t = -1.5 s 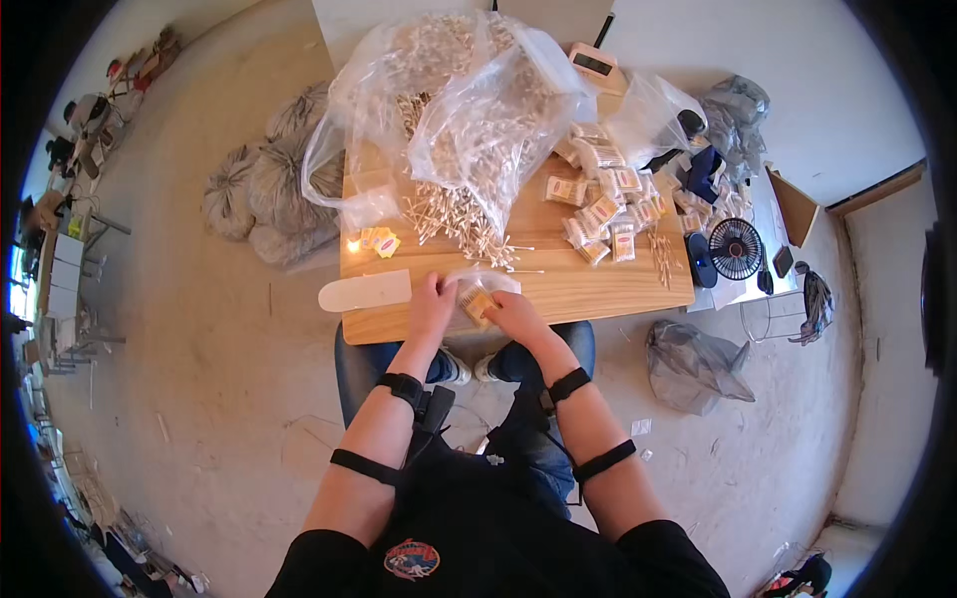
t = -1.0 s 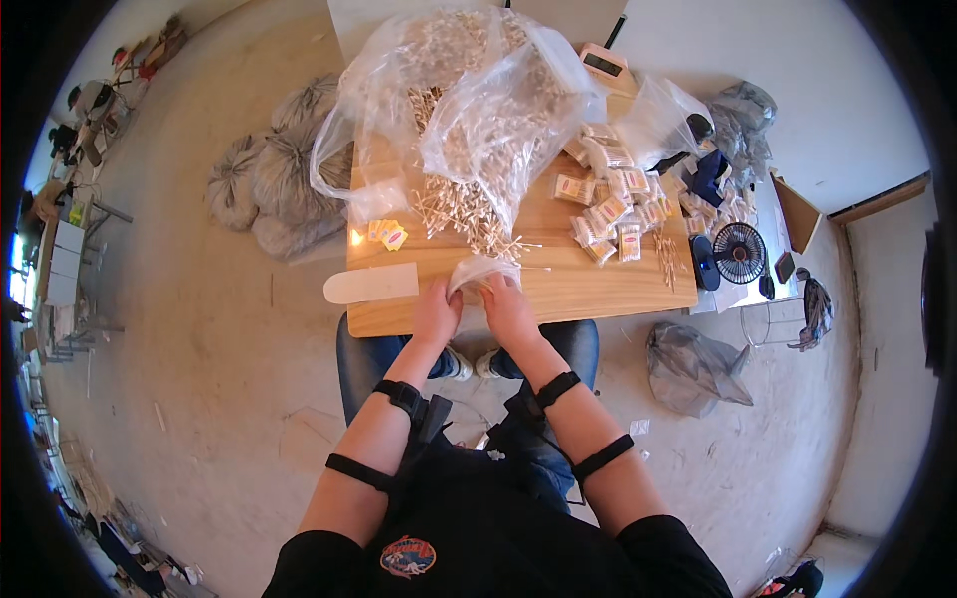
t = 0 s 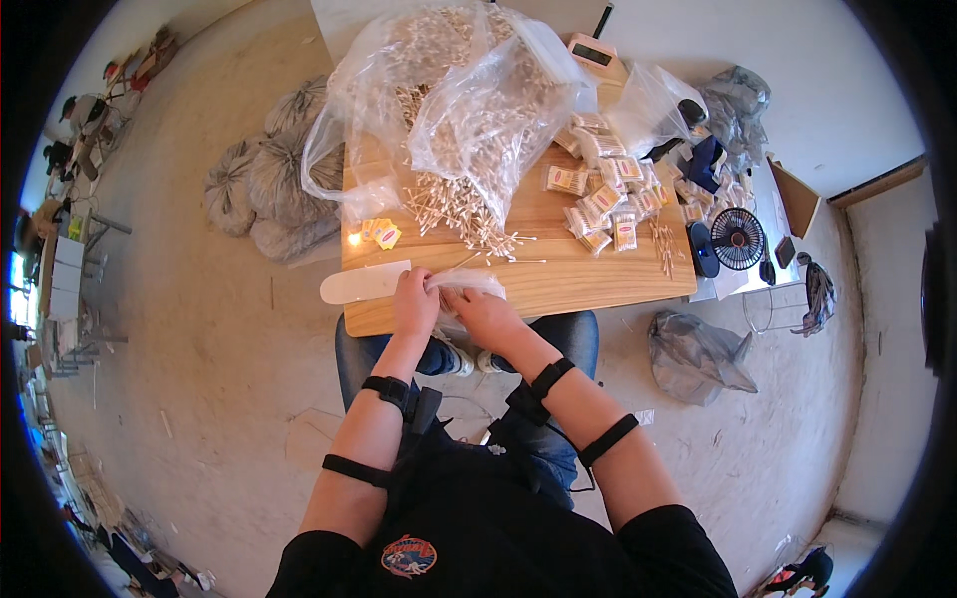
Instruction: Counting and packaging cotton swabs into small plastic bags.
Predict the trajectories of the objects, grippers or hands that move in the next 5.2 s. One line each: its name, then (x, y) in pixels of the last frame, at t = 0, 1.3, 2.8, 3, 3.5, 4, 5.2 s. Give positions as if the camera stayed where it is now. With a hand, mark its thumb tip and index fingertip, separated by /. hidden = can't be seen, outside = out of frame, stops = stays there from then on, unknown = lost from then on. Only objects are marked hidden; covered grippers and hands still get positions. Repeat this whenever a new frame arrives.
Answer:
heap of loose cotton swabs: (459, 215) (450, 202) (466, 188) stops
labeled cotton swab packet: (595, 241) (595, 241) (581, 236) (527, 271) (470, 302) (464, 293) (467, 288)
left hand: (431, 283)/(429, 274) (453, 302)/(435, 286) (454, 294)/(435, 282) (452, 295)/(433, 282) (445, 296)/(433, 282) (448, 293)/(438, 275) (461, 309)/(455, 267)
right hand: (463, 317)/(447, 292) (479, 239)/(468, 208) (584, 251)/(591, 241) (548, 278)/(547, 269) (485, 297)/(481, 290) (475, 309)/(473, 286) (496, 286)/(501, 265)

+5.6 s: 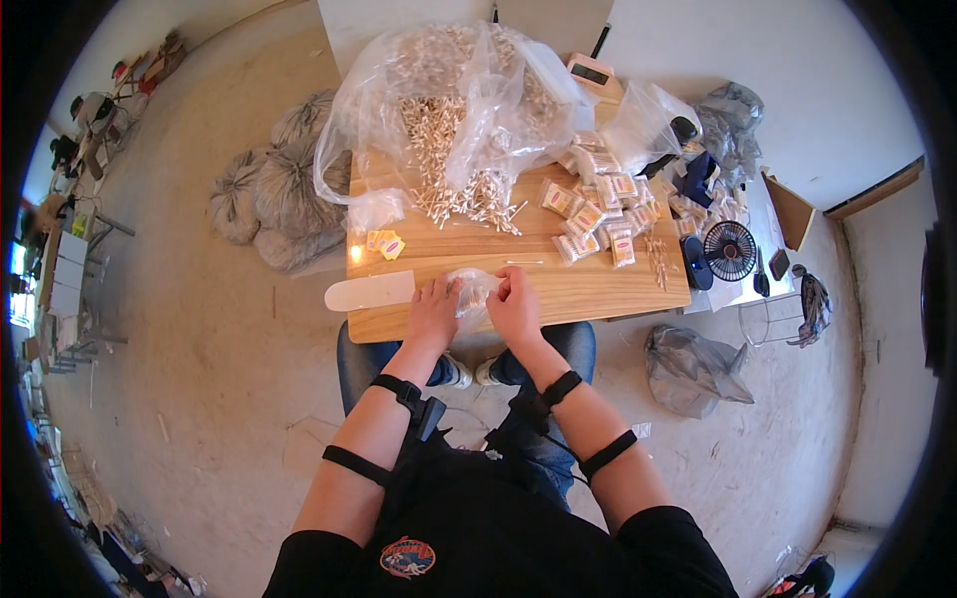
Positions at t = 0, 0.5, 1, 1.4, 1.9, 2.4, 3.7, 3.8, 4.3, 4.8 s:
labeled cotton swab packet: (585, 242) (585, 242) (585, 242) (585, 242) (585, 242) (585, 242) (585, 242) (585, 242) (585, 242) (563, 243)
left hand: (456, 319)/(457, 281) (449, 311)/(447, 275) (430, 323)/(417, 304) (431, 308)/(418, 294) (440, 303)/(429, 287) (445, 300)/(434, 299) (444, 299)/(441, 292) (442, 297)/(442, 289) (443, 302)/(435, 286) (456, 306)/(437, 287)
right hand: (493, 297)/(499, 279) (463, 322)/(453, 308) (450, 319)/(447, 309) (463, 314)/(455, 306) (579, 266)/(570, 239) (570, 274)/(572, 255) (454, 312)/(453, 302) (451, 311)/(451, 301) (567, 257)/(557, 236) (579, 254)/(570, 235)

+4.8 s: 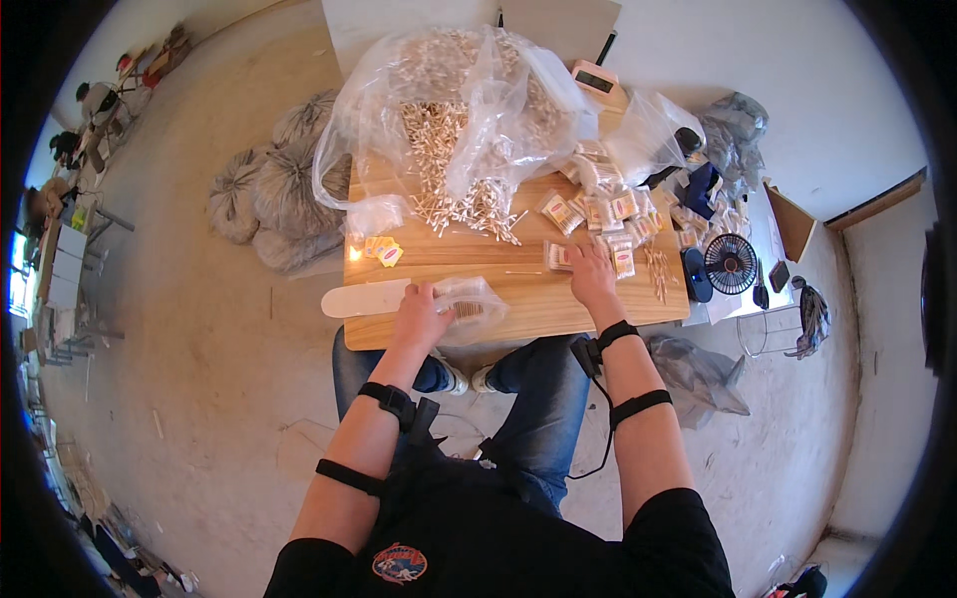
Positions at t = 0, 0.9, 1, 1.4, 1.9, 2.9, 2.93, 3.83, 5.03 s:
labeled cotton swab packet: (561, 257) (467, 314) (464, 315) (463, 313) hidden hidden hidden hidden hidden
labeled cotton swab packet: (622, 259) (622, 259) (622, 259) (622, 259) (622, 259) (620, 265) (618, 266) (458, 327) hidden
left hand: (452, 314)/(433, 295) (455, 318)/(436, 301) (454, 320)/(436, 301) (454, 325)/(440, 294) (468, 327)/(462, 291) (454, 330)/(438, 289) (454, 331)/(439, 290) (446, 321)/(437, 289) (437, 312)/(439, 292)
right hand: (577, 264)/(568, 245) (487, 315)/(477, 299) (480, 320)/(471, 298) (485, 324)/(472, 302) (500, 301)/(508, 289) (604, 273)/(624, 259) (604, 273)/(623, 259) (470, 338)/(462, 318) (460, 338)/(451, 332)

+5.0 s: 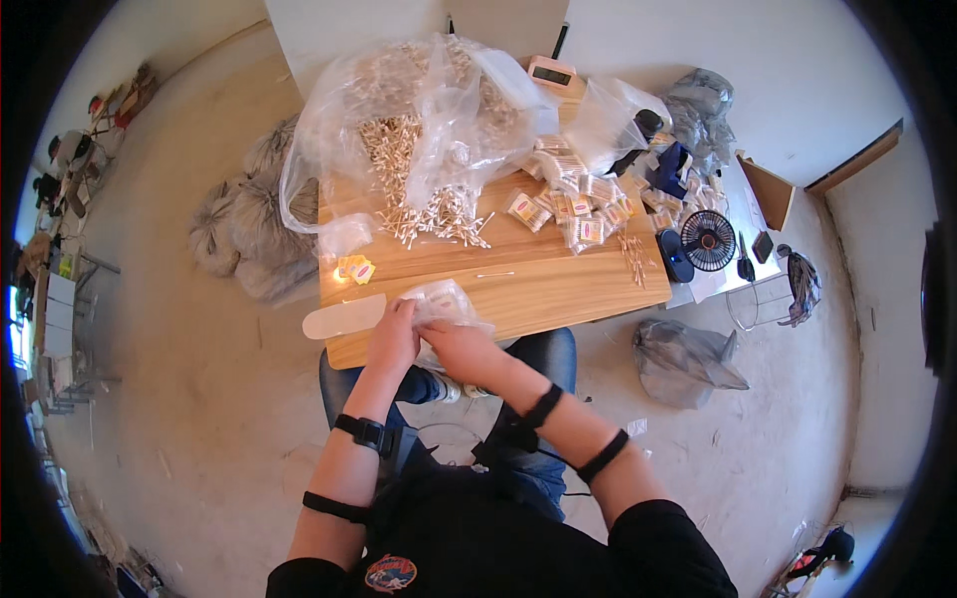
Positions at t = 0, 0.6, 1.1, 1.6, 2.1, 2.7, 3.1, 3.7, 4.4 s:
labeled cotton swab packet: (585, 233) (585, 233) (528, 274) (453, 320) (445, 318) (445, 315) hidden hidden hidden
labeled cotton swab packet: hidden hidden (578, 238) (578, 238) (578, 238) (578, 238) (578, 238) (579, 237) (559, 254)
left hand: (413, 323)/(413, 304) (436, 332)/(416, 295) (436, 338)/(417, 297) (441, 337)/(421, 300) (438, 338)/(422, 303) (453, 338)/(434, 292) (449, 333)/(440, 300) (441, 339)/(426, 300) (427, 336)/(411, 296)
right hand: (438, 346)/(428, 342) (594, 256)/(593, 225) (542, 291)/(545, 273) (474, 339)/(459, 320) (459, 329)/(449, 304) (458, 325)/(453, 305) (455, 326)/(464, 305) (590, 261)/(582, 236) (573, 274)/(574, 252)

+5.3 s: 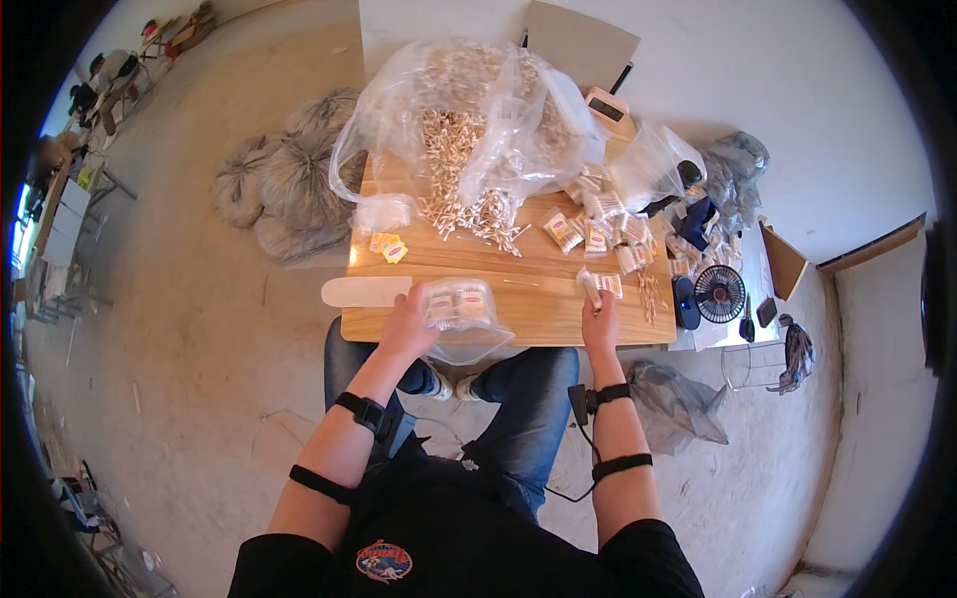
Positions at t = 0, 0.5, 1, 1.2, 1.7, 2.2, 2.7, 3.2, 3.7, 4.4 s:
small clear plastic bag: (464, 315) (454, 308) (452, 304) (456, 303) (462, 316) (461, 316) (470, 310) (470, 300) (464, 296) (450, 298)
labeled cotton swab packet: (589, 287) (451, 326) hidden hidden hidden hidden hidden hidden hidden hidden
labeled cotton swab packet: (609, 284) (609, 284) (609, 284) (609, 284) (609, 284) (583, 285) (496, 332) hidden hidden hidden
labeled cotton swab packet: (564, 232) (564, 232) (564, 232) (564, 232) (564, 232) (564, 232) (564, 232) (564, 232) (564, 232) (546, 242)
left hand: (436, 330)/(421, 288) (430, 312)/(423, 306) (440, 315)/(435, 314) (442, 317)/(438, 311) (447, 327)/(437, 272) (446, 332)/(440, 278) (456, 320)/(443, 278) (456, 306)/(458, 282) (459, 317)/(466, 291) (450, 327)/(461, 295)
right hand: (582, 304)/(594, 291) (468, 343)/(459, 321) (444, 336)/(439, 321) (440, 335)/(440, 326) (586, 293)/(581, 269) (587, 307)/(589, 285) (496, 349)/(495, 331) (468, 331)/(461, 312) (488, 330)/(473, 317) (545, 267)/(551, 247)

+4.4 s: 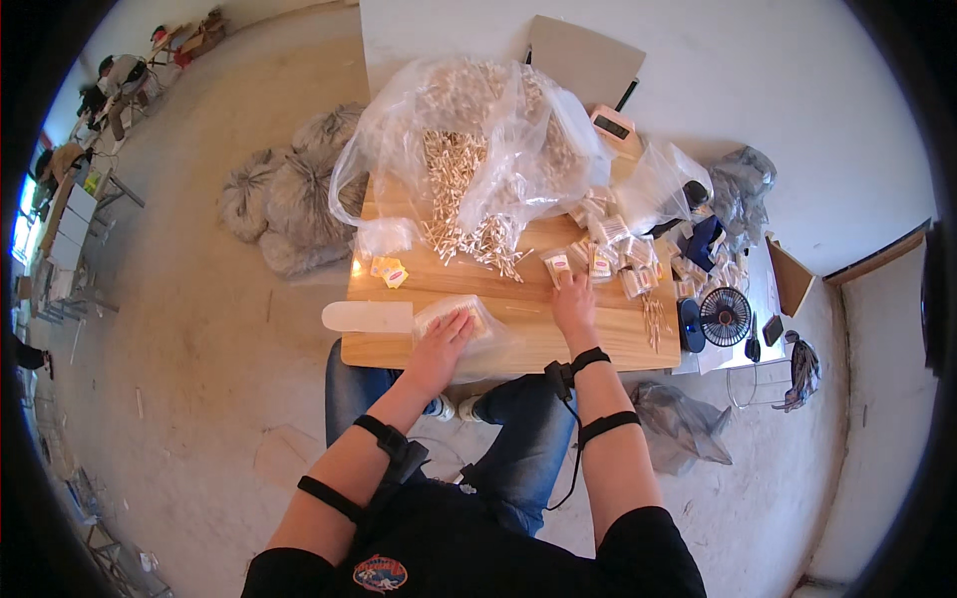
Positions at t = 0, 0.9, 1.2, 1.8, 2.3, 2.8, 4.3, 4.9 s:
labeled cotton swab packet: (559, 269) (474, 355) (467, 356) hidden hidden hidden hidden hidden
labeled cotton swab packet: (600, 262) (600, 262) (600, 262) (600, 262) (600, 262) (600, 262) (612, 327) (466, 365)
left hand: (459, 352)/(472, 320) (459, 322)/(473, 306) (464, 315)/(472, 305) (467, 331)/(466, 307) (473, 333)/(471, 310) (450, 353)/(458, 318) (454, 352)/(451, 302) (455, 347)/(454, 301)
right hand: (558, 294)/(564, 273) (493, 379)/(482, 357) (491, 382)/(475, 360) (474, 365)/(470, 352) (458, 354)/(457, 345) (589, 294)/(588, 276) (608, 343)/(611, 317) (491, 375)/(478, 358)

